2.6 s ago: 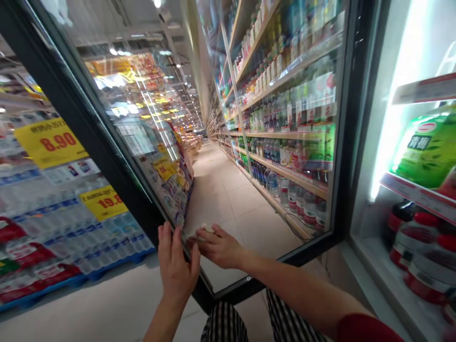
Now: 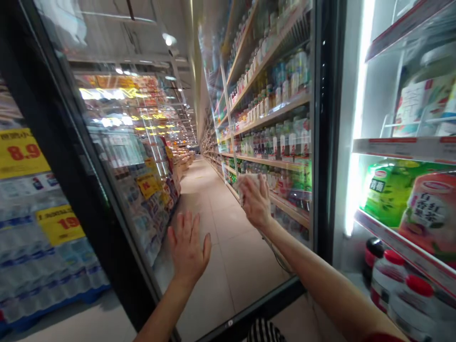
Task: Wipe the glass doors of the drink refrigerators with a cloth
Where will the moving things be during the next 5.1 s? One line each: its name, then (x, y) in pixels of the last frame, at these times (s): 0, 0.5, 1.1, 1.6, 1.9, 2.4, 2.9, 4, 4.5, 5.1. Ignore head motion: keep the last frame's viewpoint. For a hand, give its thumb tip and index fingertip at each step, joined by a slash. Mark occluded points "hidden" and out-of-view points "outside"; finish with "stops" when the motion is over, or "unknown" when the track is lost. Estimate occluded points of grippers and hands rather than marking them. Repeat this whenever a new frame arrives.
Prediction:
white cleaning cloth: (249, 183) (261, 174) (248, 165) (250, 161) (289, 155) (289, 150) (244, 148) (234, 143) (269, 157) (290, 173)
left hand: (207, 235)/(199, 216) (196, 215)/(183, 194) (194, 217)/(182, 196) (194, 218)/(182, 197) (177, 212)/(156, 189) (175, 212)/(154, 189) (163, 223)/(145, 199) (161, 210)/(138, 182) (192, 208)/(179, 185) (194, 210)/(182, 187)
right hand: (252, 198)/(246, 184) (256, 186)/(253, 171) (246, 172)/(243, 172) (249, 172)/(245, 155) (276, 161)/(280, 144) (269, 159)/(272, 142) (234, 164)/(234, 143) (225, 160)/(222, 140) (259, 170)/(260, 153) (276, 179)/(283, 164)

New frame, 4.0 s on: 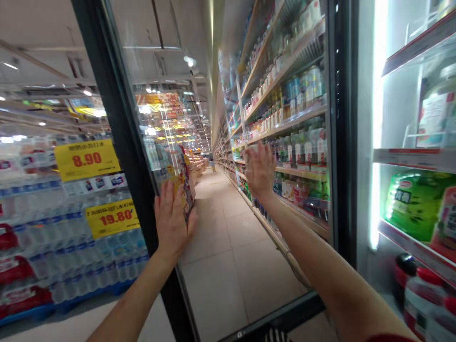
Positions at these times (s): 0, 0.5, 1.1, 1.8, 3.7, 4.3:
white cleaning cloth: (255, 155) (286, 167) (306, 181) (272, 204) (237, 213) (250, 218)
left hand: (195, 210)/(183, 187) (217, 210)/(210, 190) (219, 212)/(212, 192) (236, 224)/(236, 205) (251, 222)/(249, 203) (247, 211)/(254, 199)
right hand: (247, 169)/(245, 152) (277, 178)/(277, 163) (293, 187)/(299, 173) (272, 213)/(270, 198) (246, 224)/(255, 207) (272, 215)/(277, 200)

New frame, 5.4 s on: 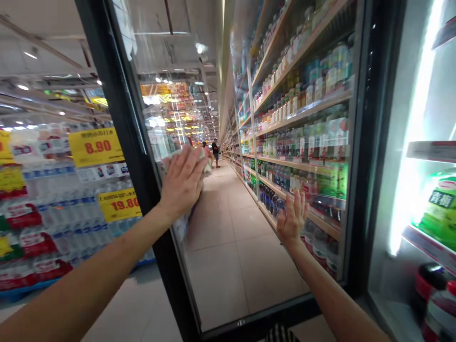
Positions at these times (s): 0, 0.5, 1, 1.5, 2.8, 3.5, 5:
white cleaning cloth: (187, 161) (211, 150) (242, 161) (280, 165) (307, 154) (256, 203) (211, 197)
left hand: (203, 183)/(211, 164) (230, 167)/(237, 148) (250, 179)/(262, 164) (284, 182)/(296, 170) (313, 173)/(322, 164) (261, 217)/(273, 208) (216, 207)/(230, 197)
right hand: (281, 211)/(288, 195) (278, 202)/(285, 185) (281, 205)/(288, 188) (310, 206)/(318, 189) (340, 203)/(348, 186) (294, 198)/(298, 179) (259, 196)/(258, 177)

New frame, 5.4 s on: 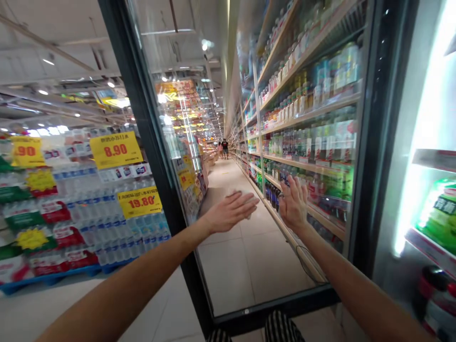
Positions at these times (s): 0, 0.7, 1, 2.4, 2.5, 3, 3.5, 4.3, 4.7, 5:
white cleaning cloth: (238, 202) (229, 152) (232, 141) (225, 161) (187, 139) (242, 137) (273, 121) (305, 122) (348, 121) (294, 137)
left hand: (240, 213)/(255, 205) (241, 176)/(253, 163) (244, 161)/(254, 146) (232, 173)/(243, 162) (209, 150)/(210, 133) (244, 153)/(245, 129) (210, 153)/(200, 128) (210, 153)/(200, 127) unknown
right hand: (281, 198)/(282, 181) (281, 200)/(282, 185) (281, 201)/(282, 185) (281, 201)/(282, 185) (281, 202)/(283, 187) (249, 166)/(245, 141) (272, 131)/(268, 114) (297, 137)/(300, 118) (336, 131)/(347, 113) (294, 153)/(286, 139)

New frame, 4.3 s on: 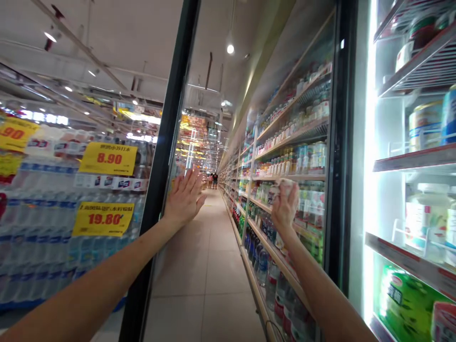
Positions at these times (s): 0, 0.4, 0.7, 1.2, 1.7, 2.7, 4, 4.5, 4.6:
white cleaning cloth: (284, 189) (316, 197) (275, 198) (286, 201) (281, 206) (288, 214) (254, 222) (276, 219) (288, 218)
right hand: (278, 199)/(281, 185) (307, 201)/(316, 190) (274, 211)/(269, 198) (283, 209)/(284, 199) (276, 217)/(273, 205) (278, 225)/(281, 210) (250, 234)/(247, 220) (266, 230)/(269, 214) (274, 227)/(282, 213)

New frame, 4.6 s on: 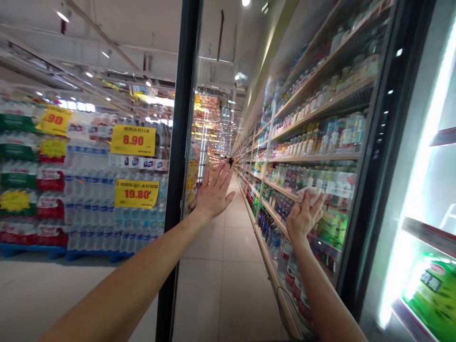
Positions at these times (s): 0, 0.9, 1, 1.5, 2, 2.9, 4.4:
white cleaning cloth: (311, 198) (327, 216) (304, 212) (302, 213) (290, 217) (323, 244) (287, 249)
left hand: (233, 192)/(233, 171) (233, 192)/(233, 171) (233, 192)/(233, 171) (233, 192)/(233, 171) (233, 201)/(235, 181) (234, 214)/(242, 197) (225, 232)/(234, 216)
right hand: (294, 205)/(304, 192) (310, 220)/(322, 208) (293, 221)/(298, 207) (292, 223)/(295, 208) (282, 229)/(285, 214) (308, 247)/(319, 236) (281, 259)/(285, 242)

